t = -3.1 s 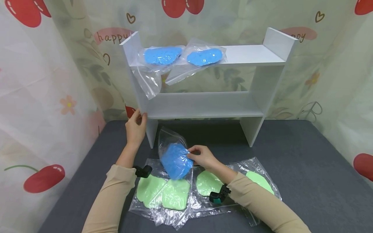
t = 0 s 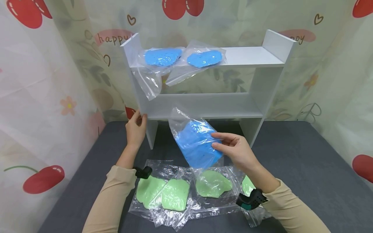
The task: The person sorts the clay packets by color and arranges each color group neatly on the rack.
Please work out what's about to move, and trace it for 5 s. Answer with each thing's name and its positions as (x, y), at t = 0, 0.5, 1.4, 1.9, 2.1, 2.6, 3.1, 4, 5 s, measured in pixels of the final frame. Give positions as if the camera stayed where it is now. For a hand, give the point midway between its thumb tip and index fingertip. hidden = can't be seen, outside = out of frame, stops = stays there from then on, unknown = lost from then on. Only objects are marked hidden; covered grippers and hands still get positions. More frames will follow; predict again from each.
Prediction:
blue clay packet in clear bag: (198, 144) (209, 135) (234, 122) (246, 111) (249, 104) (254, 82) (255, 63) (251, 54) (248, 55)
right hand: (212, 139) (222, 132) (249, 121) (263, 112) (266, 105) (270, 82) (270, 63) (264, 51) (256, 54)

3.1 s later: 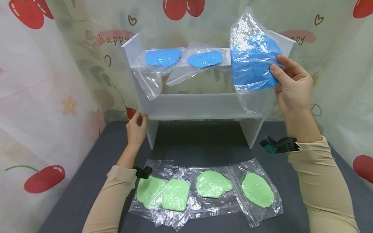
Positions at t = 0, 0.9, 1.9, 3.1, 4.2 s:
blue clay packet in clear bag: (255, 63) (251, 55) stops
right hand: (271, 63) (264, 51) (257, 55) (267, 77) (242, 130)

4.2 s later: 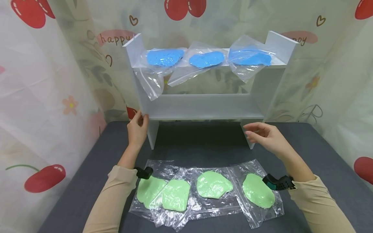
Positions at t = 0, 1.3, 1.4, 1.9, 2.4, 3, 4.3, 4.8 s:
oval green clay packet in clear bag: (258, 190) (258, 190) (258, 190) (258, 190) (257, 189) (254, 184) (245, 165) (239, 160)
right hand: (243, 131) (256, 163) (256, 164) (254, 171) (251, 172) (248, 170) (243, 153) (240, 149)

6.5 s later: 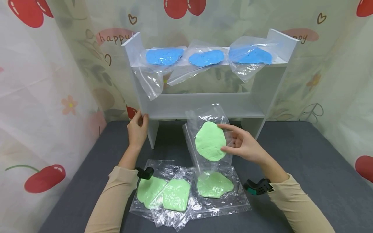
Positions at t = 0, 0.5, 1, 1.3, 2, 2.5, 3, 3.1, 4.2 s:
oval green clay packet in clear bag: (210, 141) (201, 139) (192, 131) (188, 126) (180, 115) (177, 112) (174, 110) (174, 109) (168, 108)
right hand: (219, 137) (210, 134) (202, 126) (198, 121) (191, 112) (186, 111) (182, 108) (181, 108) (174, 112)

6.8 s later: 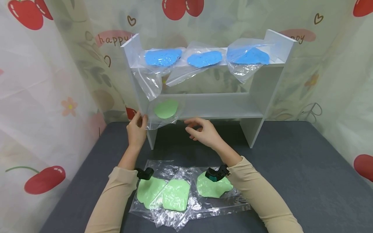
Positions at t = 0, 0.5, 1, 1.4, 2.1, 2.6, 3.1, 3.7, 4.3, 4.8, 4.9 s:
irregular green clay packet in clear bag: (214, 185) (214, 185) (214, 185) (214, 185) (214, 185) (214, 183) (214, 183) (214, 182) (216, 178) (217, 170) (217, 168)
right hand: (185, 126) (196, 144) (207, 155) (211, 161) (215, 171) (214, 173) (214, 173) (215, 172) (218, 168) (220, 161) (220, 159)

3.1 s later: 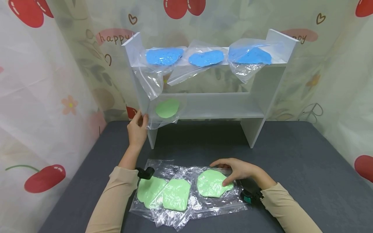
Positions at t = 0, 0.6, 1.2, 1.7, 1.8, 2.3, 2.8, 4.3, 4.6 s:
irregular green clay packet in clear bag: (214, 183) (215, 182) (217, 178) (218, 170) (218, 168) (218, 160) (220, 150) (224, 119) (227, 114)
right hand: (214, 173) (215, 172) (219, 167) (220, 160) (221, 159) (223, 152) (227, 145) (236, 120) (237, 116)

